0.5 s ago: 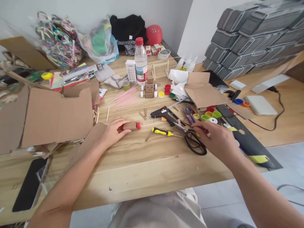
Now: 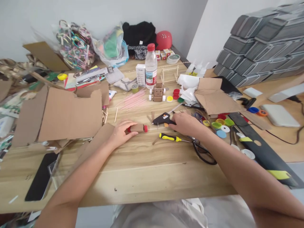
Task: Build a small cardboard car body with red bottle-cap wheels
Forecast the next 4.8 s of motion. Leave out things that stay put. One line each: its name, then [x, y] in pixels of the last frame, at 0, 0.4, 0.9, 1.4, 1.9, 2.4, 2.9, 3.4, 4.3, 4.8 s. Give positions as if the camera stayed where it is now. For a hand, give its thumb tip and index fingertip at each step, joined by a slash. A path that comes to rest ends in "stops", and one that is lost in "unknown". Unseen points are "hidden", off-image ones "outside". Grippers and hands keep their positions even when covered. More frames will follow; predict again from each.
black hot glue gun: [165, 118] [170, 100] [173, 114] [157, 121] [156, 122] [157, 123] [157, 124] [158, 125] [159, 125] [160, 114]
right hand: [169, 123]/[171, 124] [170, 110]/[169, 105] [168, 124]/[171, 125] [154, 127]/[158, 134] [153, 127]/[157, 135] [155, 127]/[158, 135] [154, 129]/[160, 137] [155, 130]/[162, 139] [155, 131]/[161, 139] [158, 119]/[163, 125]

